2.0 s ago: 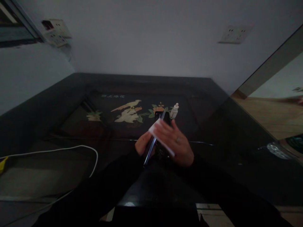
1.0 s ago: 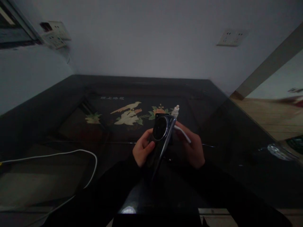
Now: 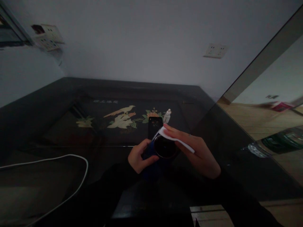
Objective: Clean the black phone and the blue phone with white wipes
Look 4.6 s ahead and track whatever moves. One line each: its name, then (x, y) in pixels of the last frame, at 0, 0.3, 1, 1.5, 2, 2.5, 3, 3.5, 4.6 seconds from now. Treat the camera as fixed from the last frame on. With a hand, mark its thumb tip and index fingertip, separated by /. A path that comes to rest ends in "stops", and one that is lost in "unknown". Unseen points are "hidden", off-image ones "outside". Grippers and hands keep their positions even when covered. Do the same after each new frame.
blue smartphone with black screen: (158, 152) (156, 151) (143, 141) (146, 143) (151, 149) (151, 138) (149, 138) (151, 145) (142, 138)
white wipe: (175, 139) (178, 140) (184, 139) (144, 152) (160, 129) (142, 145) (145, 155) (163, 125) (157, 145)
left hand: (158, 156)/(154, 149) (158, 154)/(154, 147) (140, 132)/(143, 123) (144, 139)/(148, 134) (141, 133)/(151, 126) (142, 130)/(149, 129) (134, 128)/(144, 124) (136, 130)/(149, 126) (130, 127)/(140, 122)
right hand: (175, 142)/(162, 131) (175, 141)/(162, 130) (179, 145)/(173, 131) (147, 154)/(135, 144) (162, 133)/(154, 121) (150, 157)/(138, 145) (158, 157)/(141, 150) (166, 148)/(153, 136) (165, 154)/(153, 144)

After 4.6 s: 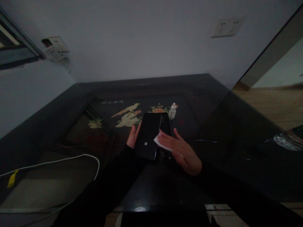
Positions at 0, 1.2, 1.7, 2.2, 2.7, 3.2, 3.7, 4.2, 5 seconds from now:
blue smartphone with black screen: (148, 136) (149, 133) (157, 130) (155, 131) (155, 130) (158, 129) (170, 129) (167, 129) (163, 128)
white wipe: (162, 142) (177, 128) (180, 129) (176, 127) (176, 126) (181, 129) stops
black phone case with charm: (165, 126) (165, 126) (165, 126) (165, 126) (165, 126) (161, 127) (157, 127) (152, 128) (162, 129)
left hand: (135, 125)/(145, 120) (147, 130)/(144, 120) (153, 125)/(148, 116) (152, 127)/(147, 118) (152, 126)/(148, 117) (156, 124)/(150, 115) (156, 128)/(153, 118) (150, 129)/(148, 120) (162, 133)/(149, 117)
right hand: (172, 152)/(159, 141) (179, 128)/(178, 125) (165, 124)/(158, 126) (177, 129)/(180, 127) (174, 130)/(172, 127) (168, 123)/(162, 122) (172, 124)/(174, 118) (167, 128)/(174, 115) (165, 131)/(170, 113)

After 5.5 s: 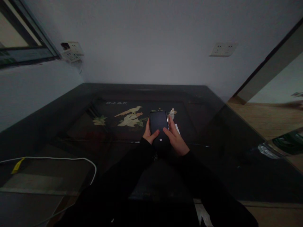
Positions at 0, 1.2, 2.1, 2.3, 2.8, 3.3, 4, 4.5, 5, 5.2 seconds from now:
blue smartphone with black screen: (160, 129) (157, 128) (168, 140) (162, 133) (156, 128) (159, 127) stops
white wipe: (177, 129) (177, 129) (177, 129) (177, 129) (177, 129) (177, 129) (177, 129) (175, 132) (171, 130) (171, 131)
black phone case with charm: (160, 129) (157, 128) (168, 140) (162, 133) (156, 128) (159, 127) stops
left hand: (159, 130)/(149, 118) (157, 130)/(147, 115) (167, 142)/(162, 122) (161, 133)/(153, 118) (156, 126)/(151, 118) (158, 126)/(151, 119) (159, 126)/(150, 118) (156, 141)/(155, 127) (159, 141)/(157, 127) (159, 141)/(157, 127)
right hand: (165, 128)/(168, 116) (166, 135)/(165, 134) (176, 123)/(173, 120) (180, 121)/(178, 115) (162, 137)/(163, 128) (165, 137)/(164, 129) (165, 137)/(165, 129) (176, 136)/(172, 128) (171, 136)/(168, 128) (172, 134)/(169, 126)

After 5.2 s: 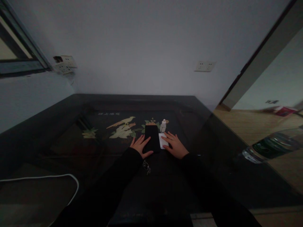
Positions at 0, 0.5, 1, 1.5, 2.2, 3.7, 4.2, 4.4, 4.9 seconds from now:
left hand: (152, 152)/(149, 137) (152, 152)/(149, 137) (152, 152)/(150, 137) (114, 127)/(112, 122) (120, 128)/(119, 125) (153, 154)/(145, 135) stops
right hand: (164, 144)/(162, 136) (161, 132)/(162, 127) (161, 132)/(163, 124) (204, 126)/(204, 125) (195, 127)/(196, 126) (162, 141)/(158, 134) stops

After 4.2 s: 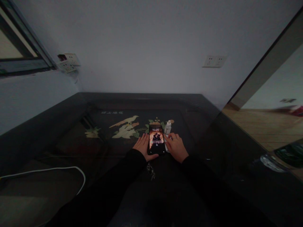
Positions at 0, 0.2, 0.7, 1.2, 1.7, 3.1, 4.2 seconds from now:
small white bottle cap: (169, 122) (169, 122) (169, 122) (169, 122) hidden (175, 131) (176, 115)
left hand: (157, 156)/(149, 135) (157, 156)/(148, 135) (156, 156)/(149, 135) (152, 139)/(151, 129) (170, 129)/(165, 127) stops
right hand: (166, 142)/(163, 135) (167, 142)/(163, 135) (166, 142)/(162, 135) (177, 128)/(175, 127) (165, 123)/(167, 123) (175, 127)/(175, 128) (178, 112)/(177, 112)

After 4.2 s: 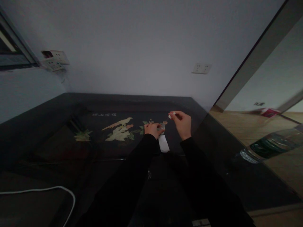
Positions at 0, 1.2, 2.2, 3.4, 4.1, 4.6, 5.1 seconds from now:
blue smartphone with black screen: hidden hidden hidden (151, 141) (159, 144) (159, 147) (162, 148)
black phone case with charm: hidden hidden hidden (151, 141) (159, 144) (159, 147) (162, 148)
small white bottle cap: (170, 116) (161, 124) (163, 122) stops
left hand: (165, 130)/(161, 128) (164, 129)/(160, 128) (162, 132)/(157, 125) (133, 138)/(132, 134) (141, 159)/(143, 146) (140, 160)/(144, 153) (141, 160)/(145, 154)
right hand: (172, 113)/(171, 113) (161, 124)/(162, 124) (161, 121)/(166, 116) (164, 140)/(159, 138) (169, 140)/(168, 138) (170, 141)/(169, 143) (172, 140)/(171, 142)

